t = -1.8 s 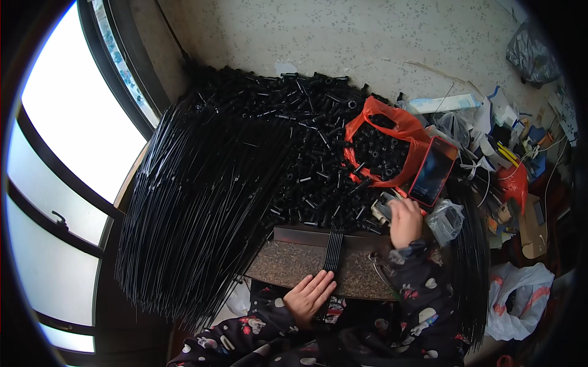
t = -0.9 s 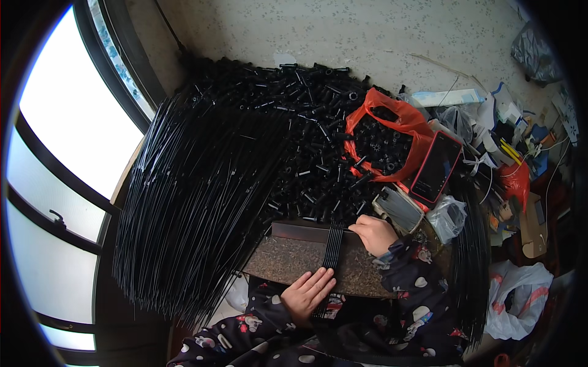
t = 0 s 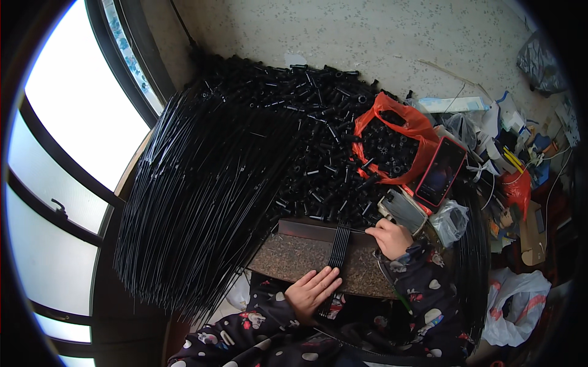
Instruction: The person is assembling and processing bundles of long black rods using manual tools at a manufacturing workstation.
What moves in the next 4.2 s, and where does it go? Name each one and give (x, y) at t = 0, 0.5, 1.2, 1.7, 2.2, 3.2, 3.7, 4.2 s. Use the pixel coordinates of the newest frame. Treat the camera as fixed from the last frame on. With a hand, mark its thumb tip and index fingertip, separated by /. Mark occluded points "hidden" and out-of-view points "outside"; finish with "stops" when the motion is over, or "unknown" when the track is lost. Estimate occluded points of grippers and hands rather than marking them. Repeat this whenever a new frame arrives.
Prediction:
small bundle of black rods: (338, 252) (337, 252) (334, 258) (335, 258) (336, 258) (337, 257) (337, 260) (335, 266)
thin metal wire: (355, 231) (351, 231) (345, 231) (344, 230) (345, 230) (344, 230) (339, 230) hidden
right hand: (375, 236)/(369, 231) (369, 219)/(368, 217) (368, 233)/(364, 228) (364, 236)/(359, 232) (366, 236)/(360, 231) (364, 229)/(359, 223) (361, 237)/(353, 225) outside/(364, 355)

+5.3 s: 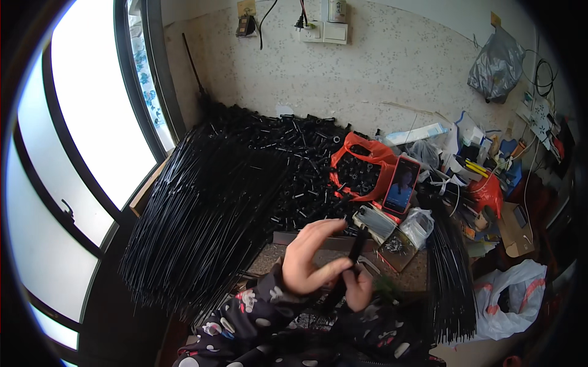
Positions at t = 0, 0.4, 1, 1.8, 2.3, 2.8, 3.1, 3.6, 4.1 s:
small bundle of black rods: (350, 262) (330, 299) (339, 287) (325, 301) (333, 295) (327, 304) (333, 303) (321, 309) (314, 314)
black plastic runner tube: hidden hidden hidden hidden hidden hidden (305, 261) (281, 250) (286, 279)
black plastic flanged cap: hidden hidden hidden hidden hidden hidden hidden (286, 257) (308, 282)
thin metal wire: hidden hidden hidden (331, 277) (335, 270) (329, 277) (339, 277) (323, 283) (313, 290)
left hand: (344, 261)/(339, 235) (337, 232)/(348, 210) (310, 166)/(311, 158) (317, 230)/(314, 228) (305, 181)/(305, 175) (310, 218)/(305, 211) (310, 259)/(307, 253) (298, 256)/(298, 255) (301, 288)/(307, 281)
right hand: (346, 269)/(339, 266) (340, 274)/(335, 272) (343, 269)/(338, 275) (330, 281)/(326, 281) (340, 272)/(337, 272) (333, 279)/(331, 278) (340, 281)/(337, 280) (322, 286)/(323, 283) (319, 291)/(322, 286)

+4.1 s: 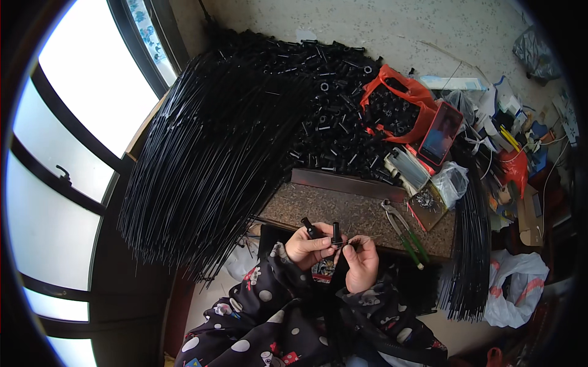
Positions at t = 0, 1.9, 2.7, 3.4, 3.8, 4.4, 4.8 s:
black plastic runner tube: (311, 228) (304, 237) (340, 227) (337, 226) (334, 227) (333, 231) (334, 232)
black plastic flanged cap: (336, 234) (334, 238) (340, 211) (338, 211) (334, 213) (331, 217) (335, 220)
thin metal wire: (341, 243) (329, 243) hidden hidden hidden hidden hidden
left hand: (327, 241)/(335, 232) (328, 246)/(331, 238) (350, 227)/(355, 209) (345, 237)/(337, 227) (345, 235)/(323, 227) (345, 236)/(322, 235) (342, 237)/(327, 235)
right hand: (347, 246)/(351, 240) (341, 249)/(333, 242) (338, 252)/(336, 250) (337, 252)/(333, 251) (331, 254)/(331, 252) stops

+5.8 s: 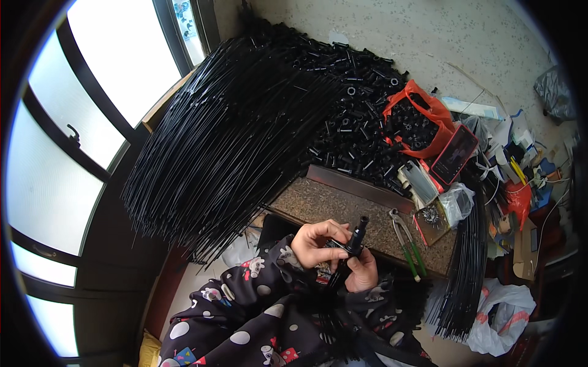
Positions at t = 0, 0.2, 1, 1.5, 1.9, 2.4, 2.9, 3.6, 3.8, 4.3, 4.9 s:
small bundle of black rods: (339, 277) (339, 277) (337, 286) (340, 259) (325, 263) (323, 260) (325, 263) (324, 261) (330, 253) (331, 254) (353, 229)
black plastic runner tube: (356, 239) (358, 243) (351, 266) (364, 237) (341, 250) (337, 231) (335, 233) (335, 232) (341, 230) (335, 229) (359, 216)
left hand: (345, 253)/(343, 246) (342, 253)/(343, 246) (339, 262)/(337, 260) (357, 252)/(357, 234) (335, 270)/(345, 249) (335, 249)/(340, 236) (333, 250)/(339, 235) (335, 266)/(341, 246) (345, 263)/(347, 245) (343, 252)/(347, 239) (364, 241)/(367, 230)
right hand: (352, 258)/(347, 252) (354, 261)/(348, 255) (346, 279)/(337, 268) (353, 252)/(361, 241) (333, 268)/(337, 255) (333, 252)/(340, 248) (335, 254)/(339, 247) (328, 263)/(340, 251) (337, 250)/(350, 242) (333, 253)/(348, 245) (362, 250)/(372, 238)

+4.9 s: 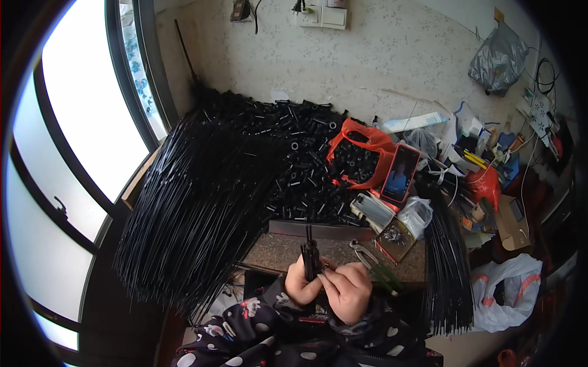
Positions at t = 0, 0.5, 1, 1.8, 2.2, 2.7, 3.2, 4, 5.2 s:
small bundle of black rods: (311, 266) (320, 274) (278, 258) (279, 267) (260, 262) (267, 263) (276, 262) (275, 267) (275, 280)
green-handled pincers: (373, 264) (364, 269) (354, 275) (334, 306) (328, 303) (325, 307) (326, 298) (327, 295) (289, 250)
black plastic runner tube: (314, 254) (332, 260) (287, 239) (289, 249) (268, 241) (276, 240) (290, 244) (279, 249) (279, 272)
left hand: (325, 273)/(324, 264) (341, 292)/(330, 236) (314, 291)/(268, 204) (301, 308)/(292, 225) (289, 308)/(286, 234) (292, 315)/(294, 242) (307, 289)/(295, 243) (307, 273)/(291, 249) (309, 288)/(293, 258)
right hand: (323, 281)/(327, 269) (366, 295)/(369, 284) (373, 309)/(382, 302) (338, 344)/(321, 332) (338, 337)/(332, 323) (334, 351)/(313, 338) (329, 328)/(319, 313) (321, 315)/(327, 304) (318, 303)/(302, 283)

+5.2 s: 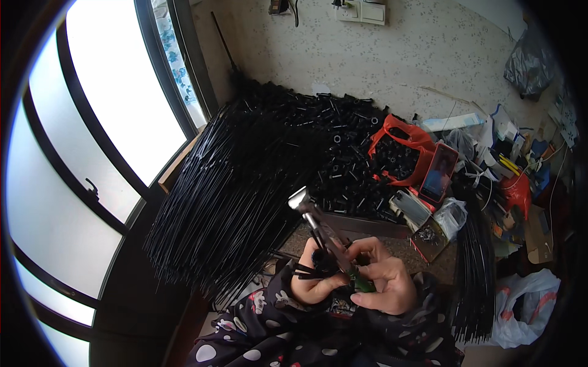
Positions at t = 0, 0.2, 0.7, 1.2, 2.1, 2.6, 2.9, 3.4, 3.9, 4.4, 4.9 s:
small bundle of black rods: (317, 269) (320, 259) (305, 246) (314, 249) (307, 250) (310, 251) (311, 248) (326, 248) (338, 249) (351, 247) (357, 269)
green-handled pincers: (333, 240) (342, 226) (385, 259) (366, 298) (359, 292) (362, 297) (377, 278) (359, 289) (440, 222) (416, 231) (444, 212)
black plastic runner tube: (322, 261) (325, 250) (309, 232) (329, 238) (316, 234) (323, 241) (321, 234) (342, 234) (346, 251) (355, 246) (363, 267)
left hand: (349, 279)/(337, 248) (345, 271)/(337, 249) (322, 263)/(324, 244) (325, 261)/(327, 239) (339, 288)/(325, 243) (331, 296)/(329, 235) (345, 294)/(336, 238) (364, 269)/(349, 240) (373, 265)/(364, 236) (382, 266)/(375, 241) (381, 287)/(377, 263)
right hand: (356, 294)/(345, 273) (364, 289)/(356, 273) (418, 279)/(411, 273) (368, 327)/(365, 312) (367, 321)/(366, 303) (365, 312)/(363, 293) (355, 318)/(353, 297) (359, 319)/(348, 307) (431, 241)/(435, 237) (426, 234)/(426, 230) (428, 235)/(434, 227)

